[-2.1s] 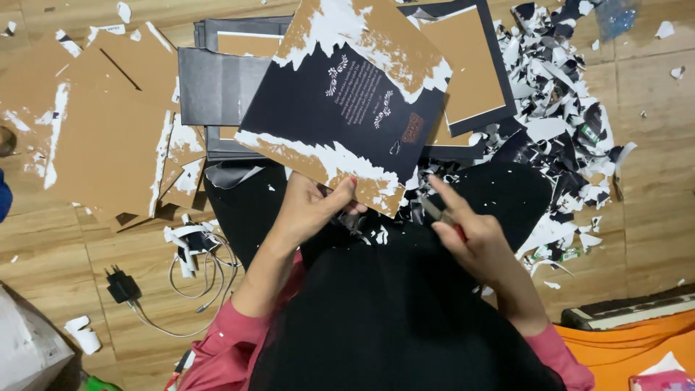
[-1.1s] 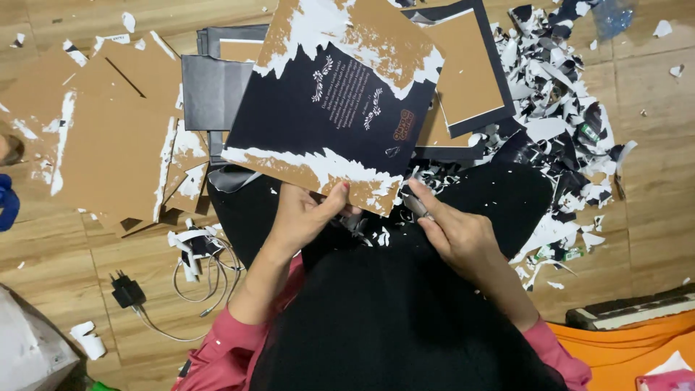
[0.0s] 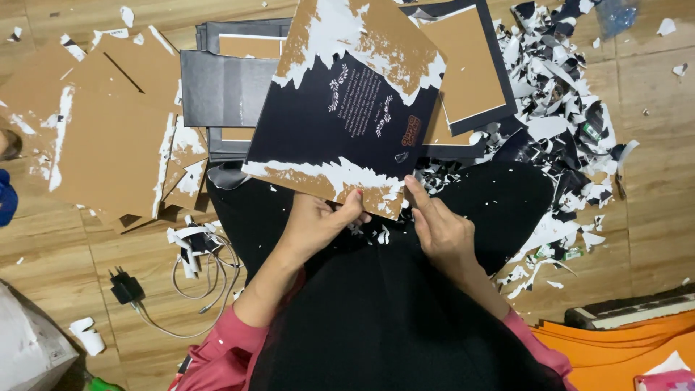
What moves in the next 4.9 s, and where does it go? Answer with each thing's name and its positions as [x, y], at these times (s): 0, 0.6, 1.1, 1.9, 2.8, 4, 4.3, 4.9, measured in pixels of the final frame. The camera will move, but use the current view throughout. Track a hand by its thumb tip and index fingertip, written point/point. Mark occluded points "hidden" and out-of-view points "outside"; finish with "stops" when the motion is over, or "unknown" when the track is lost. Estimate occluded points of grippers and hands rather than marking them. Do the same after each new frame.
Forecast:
cardboard panel with torn black printed cover: [350, 100] [346, 105] [353, 108] [329, 91] [321, 120] [308, 88] [314, 99] [360, 96]
red-handled utility knife: [419, 206] [469, 204] [462, 226] [433, 193] [485, 201] [448, 226] [429, 232] [399, 240]
left hand: [363, 193]/[366, 201] [353, 193]/[358, 199] [355, 194]/[358, 199] [374, 190]/[383, 197] [393, 206]/[418, 195] [367, 193]/[383, 217] [353, 194]/[362, 218] [368, 195]/[377, 200]
right hand: [417, 210]/[407, 180] [470, 197]/[467, 157] [418, 217]/[398, 189] [430, 202]/[436, 154] [501, 158]/[488, 125] [456, 188]/[442, 152] [438, 189]/[422, 155] [391, 188]/[374, 185]

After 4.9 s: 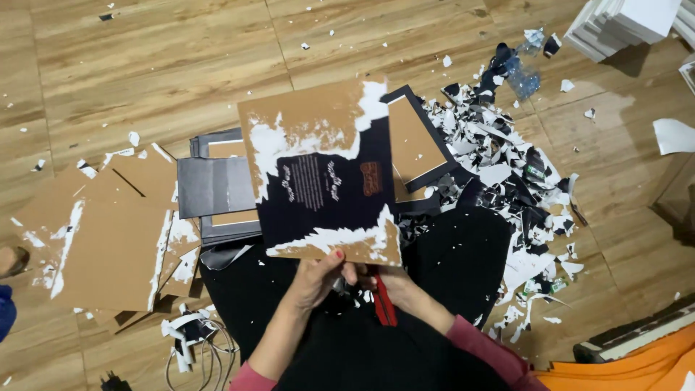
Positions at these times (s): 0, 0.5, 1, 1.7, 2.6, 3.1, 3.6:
cardboard panel with torn black printed cover: [321, 176] [286, 168] [314, 181] [323, 180] [308, 212] [299, 223] [306, 212]
red-handled utility knife: [381, 295] [412, 242] [403, 258] [377, 294] [373, 253] [371, 251] [430, 252]
left hand: [341, 255]/[351, 259] [325, 242]/[333, 246] [340, 263]/[348, 263] [337, 257]/[345, 270] [338, 263]/[346, 266] [339, 269]/[349, 272] [335, 277]/[344, 277]
right hand: [365, 248]/[350, 247] [404, 219]/[391, 204] [393, 242]/[395, 246] [362, 240]/[362, 235] [372, 257]/[367, 230] [371, 246]/[361, 224] [426, 215]/[417, 193]

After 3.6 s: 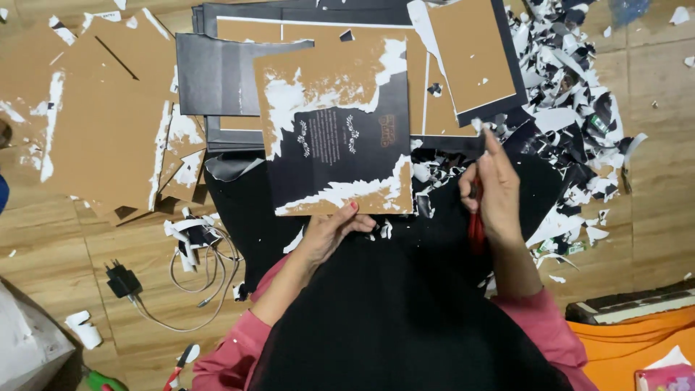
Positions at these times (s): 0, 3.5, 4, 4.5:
cardboard panel with torn black printed cover: [337, 128] [347, 104] stops
red-handled utility knife: [477, 201] [414, 203] [411, 201] [404, 187]
right hand: [484, 157]/[479, 128] [396, 196]/[392, 175] [394, 199]/[392, 178] [402, 193]/[393, 165]

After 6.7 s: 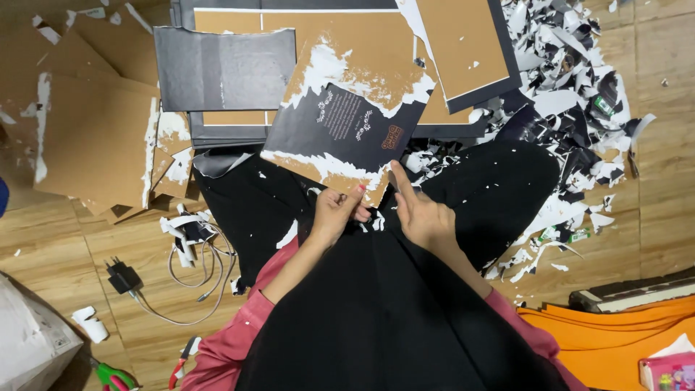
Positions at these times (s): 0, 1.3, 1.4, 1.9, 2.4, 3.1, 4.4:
cardboard panel with torn black printed cover: [350, 114] [344, 111] [344, 112] [341, 117] [338, 122] [350, 128] [341, 121]
red-handled utility knife: [400, 190] [442, 198] [440, 195] [528, 158] [404, 201] hidden [398, 185]
left hand: [362, 188]/[364, 199] [352, 191]/[352, 200] [352, 191]/[351, 200] [351, 198]/[343, 214] [346, 189]/[345, 197] [347, 200]/[345, 205] [358, 188]/[366, 211]
right hand: [397, 197]/[391, 164] [401, 184]/[384, 154] [401, 182]/[382, 155] [550, 97]/[556, 83] [393, 200]/[384, 170] [478, 142]/[486, 107] [402, 194]/[393, 165]

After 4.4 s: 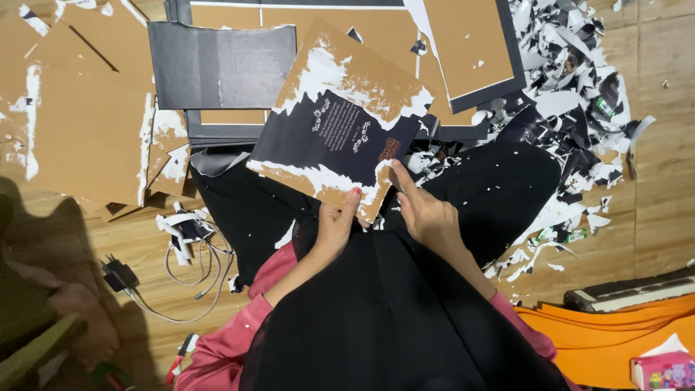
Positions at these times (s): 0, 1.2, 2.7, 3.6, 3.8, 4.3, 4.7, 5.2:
cardboard panel with torn black printed cover: [342, 123] [327, 100] [328, 124] [328, 118] [326, 120] stops
red-handled utility knife: [399, 187] hidden [389, 181] [395, 194] [392, 191] [394, 188] [414, 178] [395, 188]
left hand: [359, 190]/[366, 212] [348, 177]/[355, 193] [351, 195]/[356, 221] [350, 191]/[356, 212] stops
right hand: [402, 196]/[394, 166] [386, 183]/[372, 150] [391, 190]/[383, 157] [393, 202]/[387, 165] [392, 202]/[385, 169] [394, 196]/[387, 165] [420, 174]/[412, 142] [395, 195]/[387, 164]

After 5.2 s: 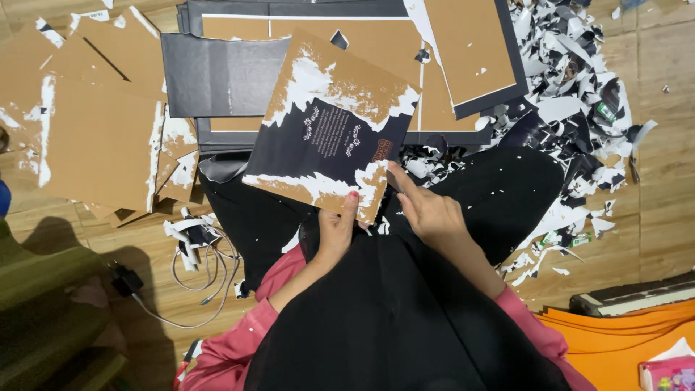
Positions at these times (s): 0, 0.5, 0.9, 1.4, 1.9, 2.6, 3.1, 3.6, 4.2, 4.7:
cardboard panel with torn black printed cover: [332, 128] [332, 125] [314, 135] [313, 146] [317, 142] [367, 141] [347, 160] [336, 150] [341, 152] [355, 111]
red-handled utility knife: [400, 191] [418, 187] [401, 192] [408, 186] [416, 184] [458, 194] [438, 190] [432, 186] [432, 189] [435, 209]
left hand: [353, 192]/[363, 211] [353, 191]/[366, 209] [378, 204]/[376, 202] [390, 214]/[384, 206] [394, 217]/[388, 208] [357, 235]/[347, 213] [302, 169]/[303, 182] [294, 171]/[292, 185] [301, 171]/[299, 182] [319, 107]/[293, 66]
right hand: [400, 197]/[391, 167] [413, 198]/[408, 160] [402, 196]/[395, 160] [406, 191]/[403, 155] [417, 188]/[411, 155] [439, 173]/[441, 171] [427, 184]/[417, 174] [432, 188]/[423, 155] [435, 189]/[424, 161] [410, 194]/[408, 161]

